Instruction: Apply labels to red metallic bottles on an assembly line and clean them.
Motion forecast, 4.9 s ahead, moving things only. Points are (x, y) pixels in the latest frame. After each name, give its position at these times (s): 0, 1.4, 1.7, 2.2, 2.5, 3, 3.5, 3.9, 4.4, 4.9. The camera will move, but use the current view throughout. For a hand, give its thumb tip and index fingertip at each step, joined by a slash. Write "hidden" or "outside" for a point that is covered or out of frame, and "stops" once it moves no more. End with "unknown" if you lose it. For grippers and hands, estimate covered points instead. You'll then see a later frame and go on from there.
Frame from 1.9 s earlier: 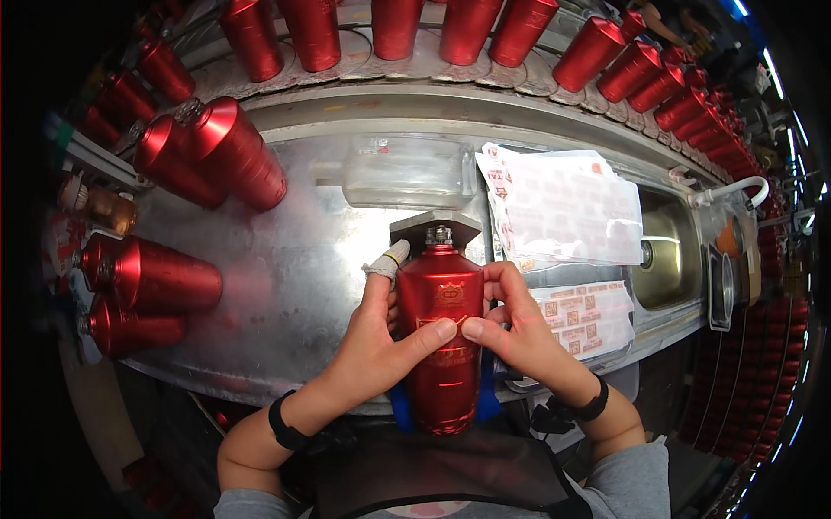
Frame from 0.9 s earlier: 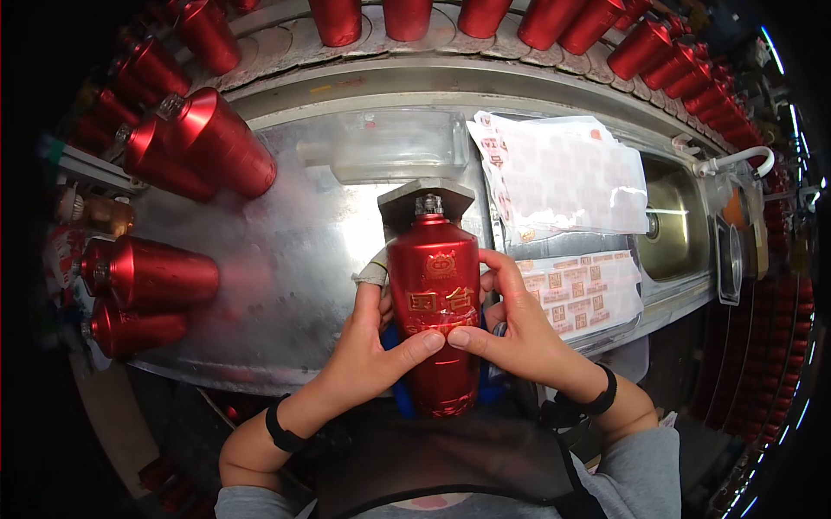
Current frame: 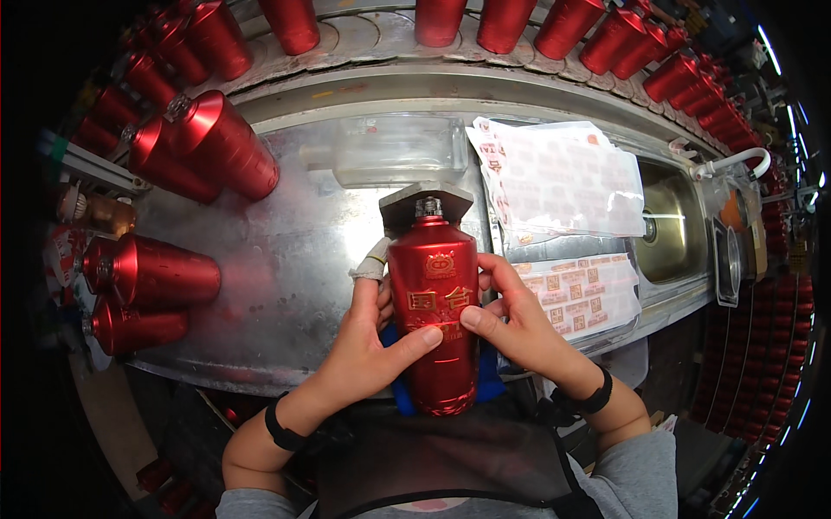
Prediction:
left hand: (439, 334)/(396, 248) (418, 285)/(385, 223) (430, 293)/(388, 217) (416, 301)/(381, 230) (416, 294)/(387, 228) (430, 296)/(394, 227) (432, 275)/(400, 222) (432, 261)/(405, 215) (443, 332)/(395, 248) (452, 327)/(401, 244)
right hand: (459, 315)/(469, 258) (453, 291)/(454, 259) (446, 296)/(456, 259) (428, 290)/(456, 233) (435, 301)/(459, 232) (443, 293)/(461, 233) (454, 281)/(467, 236) (456, 256)/(461, 231) (459, 321)/(474, 254) (462, 326)/(477, 256)

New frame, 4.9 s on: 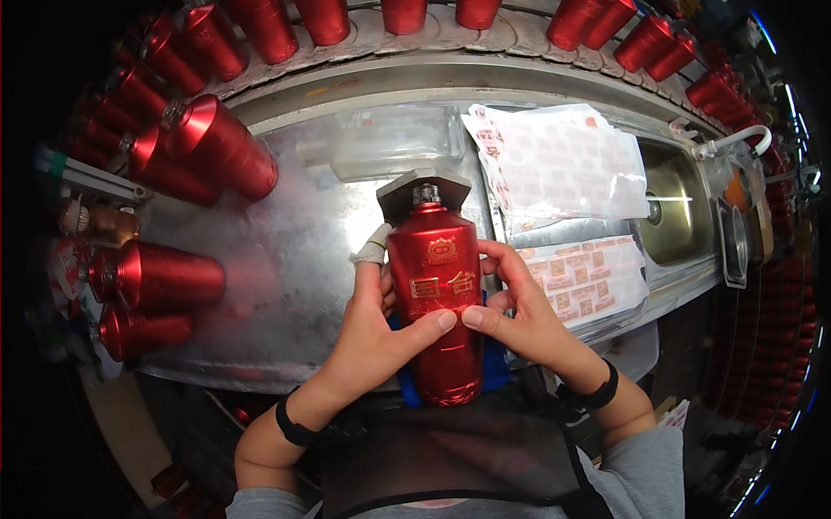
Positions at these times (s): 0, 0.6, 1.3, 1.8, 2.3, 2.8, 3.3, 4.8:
left hand: (451, 314)/(398, 235) (457, 289)/(389, 210) (443, 284)/(390, 209) (442, 293)/(385, 216) (448, 323)/(384, 227) (437, 312)/(387, 231) (393, 302)/(391, 248) (447, 312)/(394, 235)
right hand: (462, 314)/(475, 243) (461, 302)/(468, 243) (454, 288)/(469, 254) (461, 294)/(466, 249) (459, 312)/(469, 251) (449, 315)/(466, 246) (486, 301)/(476, 257) (471, 303)/(469, 257)

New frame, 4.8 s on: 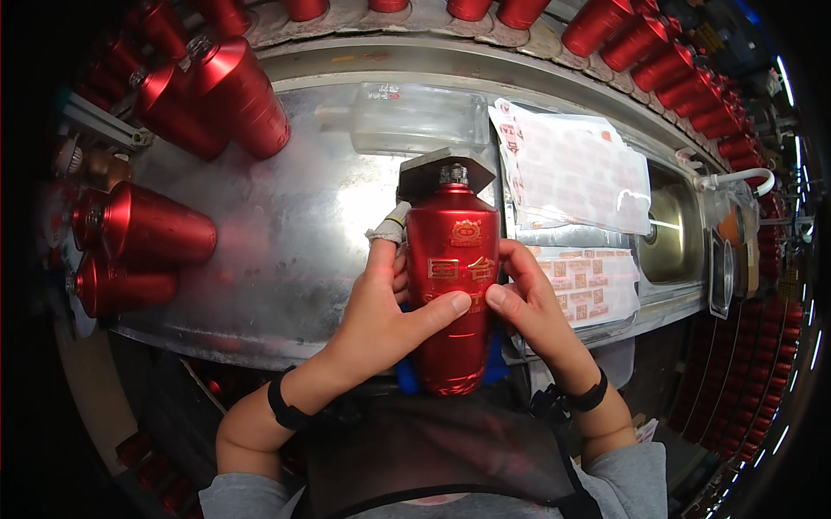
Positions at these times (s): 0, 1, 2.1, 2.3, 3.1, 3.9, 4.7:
red metallic bottle with gold lettering: (452, 284) (434, 279) (451, 278) (448, 280) (454, 281) hidden (453, 280)
small blue squeegee: hidden hidden (511, 288) (521, 171) (476, 342) (534, 253) (540, 288)
left hand: (464, 299)/(411, 215) (409, 245)/(401, 223) (448, 307)/(417, 228) (447, 308)/(412, 224) (431, 305)/(404, 221) unknown
right hand: (484, 293)/(484, 248) (451, 250)/(455, 241) (488, 298)/(496, 259) (505, 174)/(516, 140) (487, 378)/(488, 367) (532, 235)/(544, 228) (521, 290)/(541, 277)

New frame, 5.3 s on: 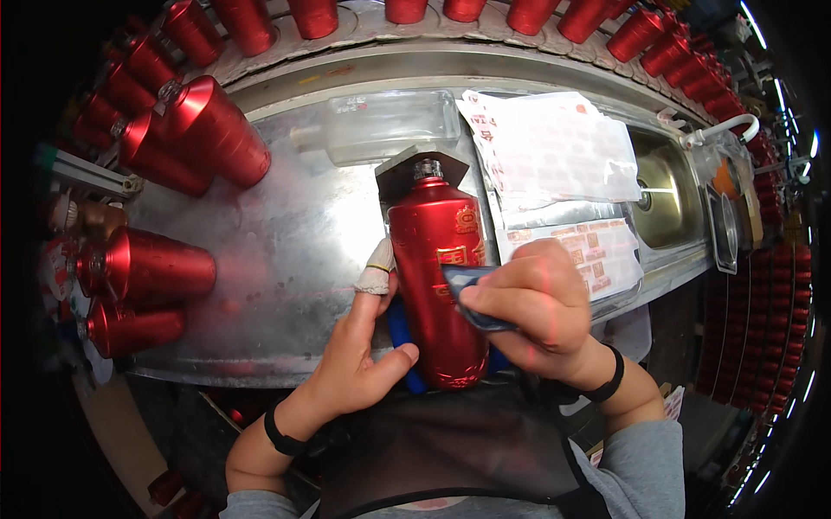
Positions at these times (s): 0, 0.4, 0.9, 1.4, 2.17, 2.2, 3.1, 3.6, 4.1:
small blue squeegee: (473, 293) (501, 308) (484, 274) (519, 244) (506, 267) (507, 267) hidden hidden hidden
left hand: (416, 347)/(386, 253) (443, 256)/(392, 199) (417, 238)/(387, 198) (423, 250)/(399, 204) (454, 309)/(456, 270) (452, 313)/(458, 278) (441, 288)/(443, 250) (424, 334)/(419, 299) (429, 268)/(427, 230)
right hand: (483, 315)/(474, 294) (487, 317)/(498, 299) (460, 280)/(480, 264) (510, 232)/(523, 232) (510, 244)/(517, 234) (511, 243)/(517, 232) (470, 280)/(490, 277) (472, 288)/(486, 281) (473, 285)/(492, 280)

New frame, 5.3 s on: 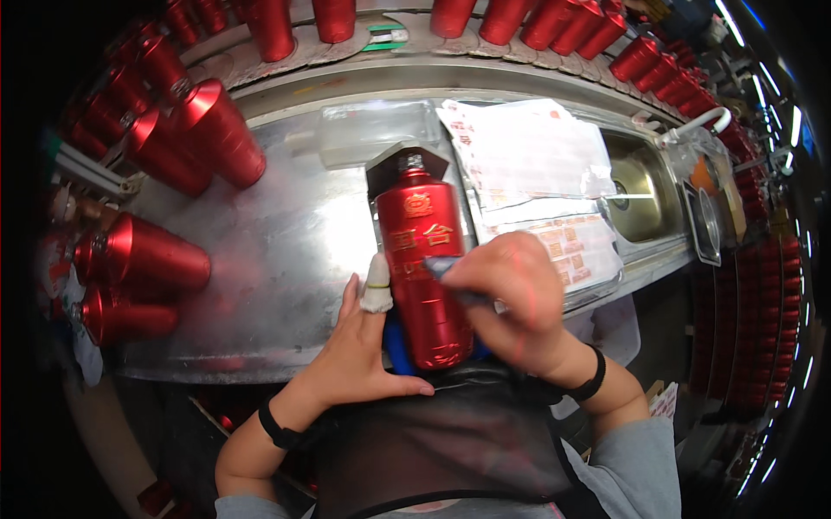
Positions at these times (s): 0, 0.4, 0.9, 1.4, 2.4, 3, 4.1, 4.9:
red metallic bottle with gold lettering: (426, 265) (419, 261) (421, 263) (408, 268) (425, 263) stops
small blue squeegee: (449, 274) (448, 313) (594, 274) (606, 263) (492, 325) (498, 332) (490, 313) (491, 315)
small square gold label decal: hidden hidden hidden (599, 233) (437, 313) stops
left hand: (429, 384)/(390, 263) (418, 362)/(412, 274) (418, 367)/(403, 263) (412, 370)/(373, 261) (437, 332)/(376, 235) (437, 337)/(379, 240) (438, 335)/(379, 240) (436, 313)/(385, 238)
right hand: (474, 297)/(458, 278) (461, 330)/(453, 311) (581, 235)/(591, 245) (607, 233)/(615, 234) (451, 323)/(467, 320) (457, 336)/(471, 334) (441, 318)/(476, 298) (444, 310)/(476, 300)

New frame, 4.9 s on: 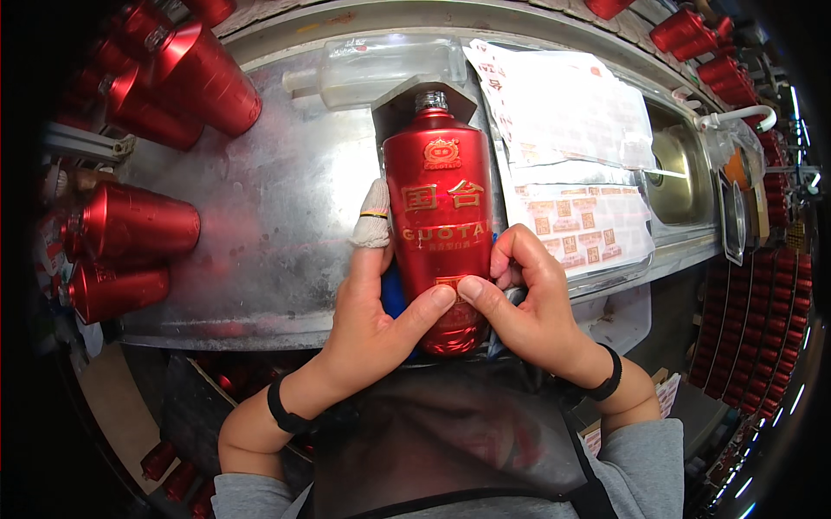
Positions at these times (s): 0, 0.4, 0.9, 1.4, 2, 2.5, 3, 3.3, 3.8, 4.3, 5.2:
small blue squeegee: (515, 297) (506, 296) (506, 293) (506, 297) (511, 291) (521, 299) (520, 292) (523, 303) (519, 304) (551, 246) (473, 350)
small square gold label decal: (451, 293) (453, 293) (454, 292) (453, 293) (452, 293) (453, 292) (449, 291) (450, 290) (457, 289) (463, 288) (467, 282)
left hand: (450, 290)/(394, 194) (450, 321)/(390, 200) (449, 315)/(386, 196) (448, 325)/(387, 202) (449, 319)/(388, 203) (449, 301)/(387, 193) (439, 295)/(386, 197) (436, 314)/(385, 206) (433, 316)/(389, 211) (442, 323)/(392, 215) (429, 306)/(397, 216)
right hand: (460, 287)/(500, 275) (449, 293)/(505, 269) (450, 286)/(503, 264) (448, 304)/(501, 267) (456, 283)/(500, 263) (464, 310)/(504, 270) (465, 293)/(503, 268) (473, 305)/(499, 276) (467, 321)/(502, 276) (567, 216)/(558, 214) (494, 375)/(479, 368)

